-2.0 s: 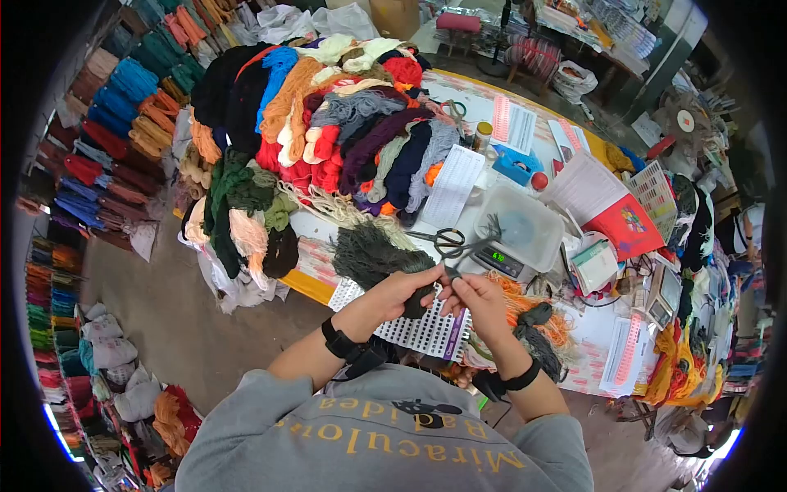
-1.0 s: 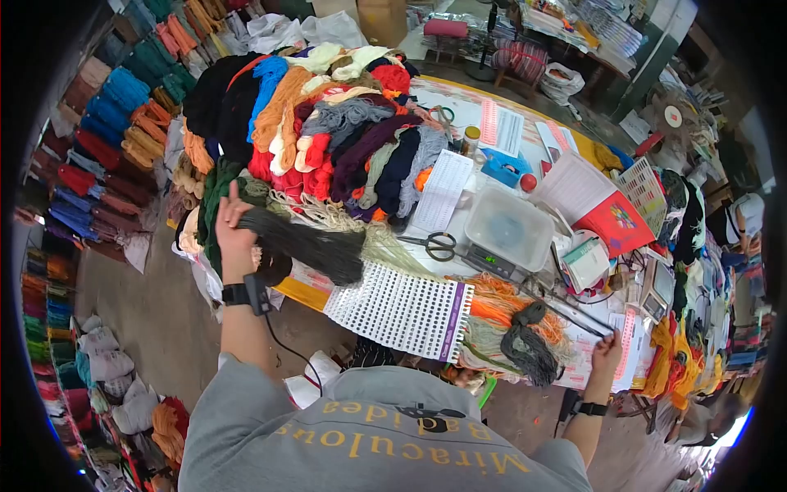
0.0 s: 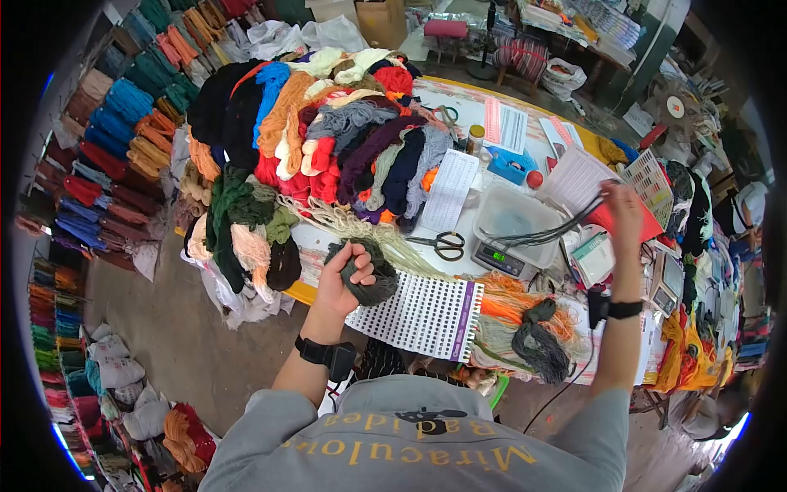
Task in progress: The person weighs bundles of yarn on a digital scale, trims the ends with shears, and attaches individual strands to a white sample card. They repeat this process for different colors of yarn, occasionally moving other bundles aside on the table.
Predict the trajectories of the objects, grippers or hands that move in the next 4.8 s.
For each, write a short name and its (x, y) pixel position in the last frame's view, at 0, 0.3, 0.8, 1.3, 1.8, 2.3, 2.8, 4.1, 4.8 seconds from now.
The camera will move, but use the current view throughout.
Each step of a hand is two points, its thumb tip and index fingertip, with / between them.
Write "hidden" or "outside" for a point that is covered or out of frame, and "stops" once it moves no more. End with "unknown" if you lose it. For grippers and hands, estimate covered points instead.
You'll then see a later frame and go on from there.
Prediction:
large dark gray-green yarn bundle: (366, 271) (370, 269) (374, 270) (374, 270) (375, 265) (374, 265) (373, 264) (358, 288) (371, 288)
small bunch of dark gray yarn strands: (547, 231) (518, 237) (518, 237) (518, 237) (518, 237) (518, 237) (518, 237) hidden hidden
left hand: (347, 244)/(357, 251) (346, 246)/(357, 253) (363, 244)/(374, 253) (362, 239)/(374, 248) (363, 235)/(377, 243) (362, 237)/(377, 243) (363, 238)/(377, 243) (360, 261)/(387, 273) (389, 265)/(420, 261)
right hand: (618, 187)/(607, 185) (521, 269)/(524, 265) (516, 304)/(520, 294) (516, 300)/(519, 289) (514, 297)/(518, 287) (512, 293)/(517, 281) (513, 288)/(524, 272) (421, 298)/(420, 285) (428, 288)/(427, 290)

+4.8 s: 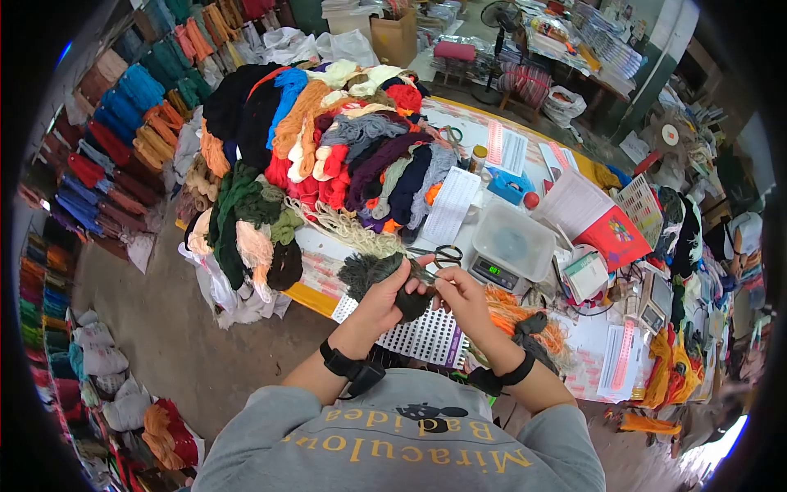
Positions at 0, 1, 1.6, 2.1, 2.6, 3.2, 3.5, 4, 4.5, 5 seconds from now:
large dark gray-green yarn bundle: (386, 280) (352, 249) (353, 245) (377, 268) (387, 265) (409, 284) (403, 283) (395, 280) (388, 275) (381, 275)
small bunch of dark gray yarn strands: hidden (535, 318) (597, 270) (542, 235) (506, 244) stops
left hand: (405, 258)/(432, 259) (282, 190)/(287, 190) (330, 200)/(348, 207) (351, 240)/(367, 248) (394, 264)/(413, 280) (440, 286)/(461, 293) (427, 273)/(447, 280) (424, 272)/(445, 276) (411, 265)/(431, 268) (352, 247)/(382, 258)
right hand: (439, 283)/(437, 285) (625, 343)/(622, 343) (663, 260)/(655, 261) (596, 211)/(594, 214) (514, 286)/(517, 280) (447, 307)/(447, 307) (462, 297)/(454, 302) (458, 294)/(452, 299) (451, 297)/(445, 299) (516, 290)/(519, 286)

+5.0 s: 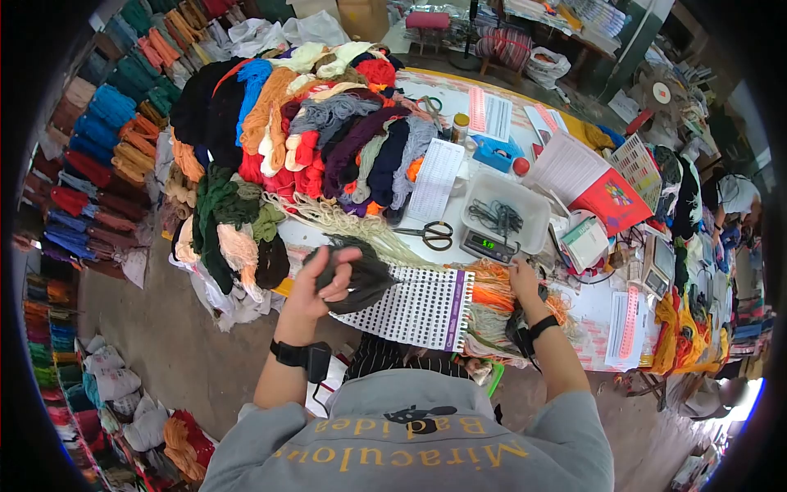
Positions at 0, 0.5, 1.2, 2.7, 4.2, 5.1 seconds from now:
large dark gray-green yarn bundle: (357, 273) (357, 273) (362, 279) (326, 257) (353, 256) (383, 266)
small bunch of dark gray yarn strands: hidden hidden hidden (520, 289) (502, 216) (502, 216)
left hand: (322, 247)/(355, 254) (345, 249)/(378, 242) (384, 259)/(418, 267) (231, 215)/(231, 226) (344, 250)/(365, 258) (414, 262)/(439, 269)
right hand: (511, 266)/(515, 260) (498, 250)/(504, 246) (427, 290)/(428, 278) (604, 301)/(604, 305) (509, 256)/(512, 254) (436, 282)/(430, 286)

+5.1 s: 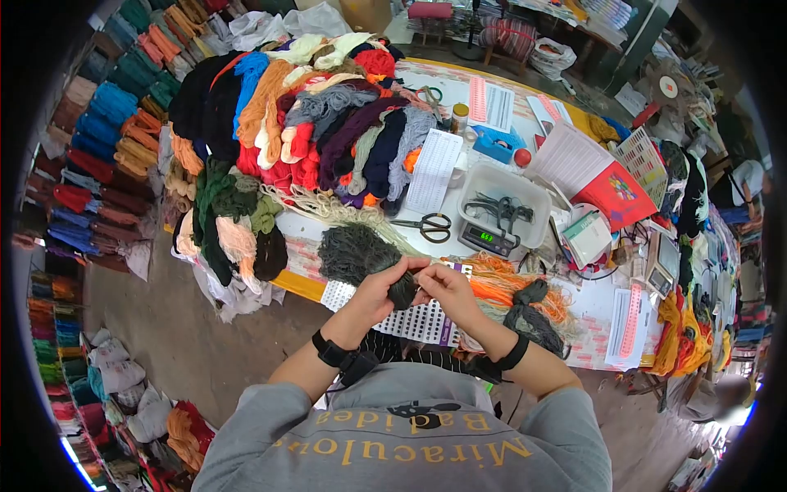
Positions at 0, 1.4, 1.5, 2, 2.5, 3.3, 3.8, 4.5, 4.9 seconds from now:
large dark gray-green yarn bundle: (369, 261) (351, 259) (349, 260) (347, 268) (345, 267) (348, 267) (337, 258) (309, 254) (339, 263)
small bunch of dark gray yarn strands: (500, 210) (443, 236) (443, 236) (436, 231) (427, 233) (424, 238) hidden hidden hidden
small bunch of dark gray yarn strands: hidden hidden hidden hidden hidden hidden (514, 287) (578, 270) (511, 225)
left hand: (401, 256)/(427, 264) (406, 256)/(408, 262) (403, 253)/(408, 260) (374, 239)/(407, 226) (368, 236)/(408, 237) (374, 242)/(406, 246) (245, 217)/(243, 225) (289, 213)/(307, 217) (314, 239)/(331, 245)
right hand: (423, 278)/(417, 281) (432, 265)/(424, 273) (431, 265)/(425, 272) (460, 228)/(449, 235) (419, 265)/(421, 256) (411, 280)/(408, 288) (602, 296)/(596, 295) (676, 233)/(666, 231) (596, 184)/(590, 187)

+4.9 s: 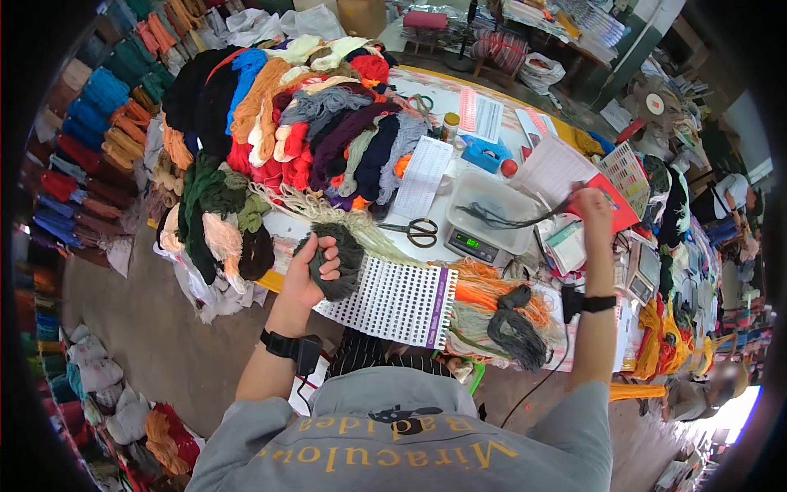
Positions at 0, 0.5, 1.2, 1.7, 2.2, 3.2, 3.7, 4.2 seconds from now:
large dark gray-green yarn bundle: (336, 260) (337, 254) (362, 262) (351, 258) (350, 258) (354, 262) (313, 271) (323, 256)
small bunch of dark gray yarn strands: (516, 220) (488, 209) stops
left hand: (312, 235)/(329, 242) (336, 246)/(356, 255) (394, 252)/(417, 256) (384, 241)/(402, 243) (384, 240)/(402, 242) (349, 243)/(355, 253) (258, 250)/(263, 250) (282, 226)/(303, 217)
right hand: (584, 191)/(578, 195) (498, 256)/(501, 249) (416, 276)/(414, 276) (427, 270)/(425, 278) (427, 267)/(424, 278) (501, 204)/(492, 209) (655, 140)/(647, 135) (506, 245)/(508, 242)

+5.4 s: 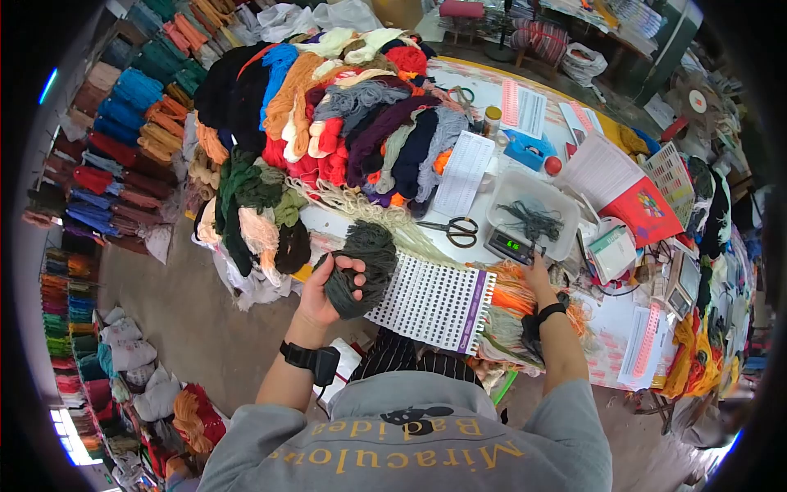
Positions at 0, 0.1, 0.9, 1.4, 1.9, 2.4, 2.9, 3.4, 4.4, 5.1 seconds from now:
large dark gray-green yarn bundle: (363, 267) (362, 268) (365, 279) (365, 287) (367, 284) (368, 282) (343, 263) (289, 242) (360, 260) (399, 263)
small bunch of dark gray yarn strands: (532, 220) (532, 220) (413, 271) hidden hidden hidden hidden hidden hidden hidden
small bunch of dark gray yarn strands: hidden hidden hidden hidden hidden (420, 304) (542, 293) (606, 306) (527, 222) (527, 222)
left hand: (327, 255)/(345, 264) (326, 257)/(345, 265) (365, 253)/(405, 256) (397, 270)/(434, 268) (394, 267)/(426, 262) (397, 266)/(419, 275) (255, 216)/(259, 224) (250, 194)/(271, 177) (334, 241)/(360, 251) (438, 271)/(461, 275)
right hand: (523, 266)/(535, 250) (521, 267)/(530, 252) (416, 323)/(417, 319) (412, 301)/(416, 292) (426, 292)/(429, 290) (436, 296)/(435, 301) (628, 308)/(625, 309) (650, 298)/(647, 300) (529, 256)/(532, 257) (438, 294)/(437, 287)

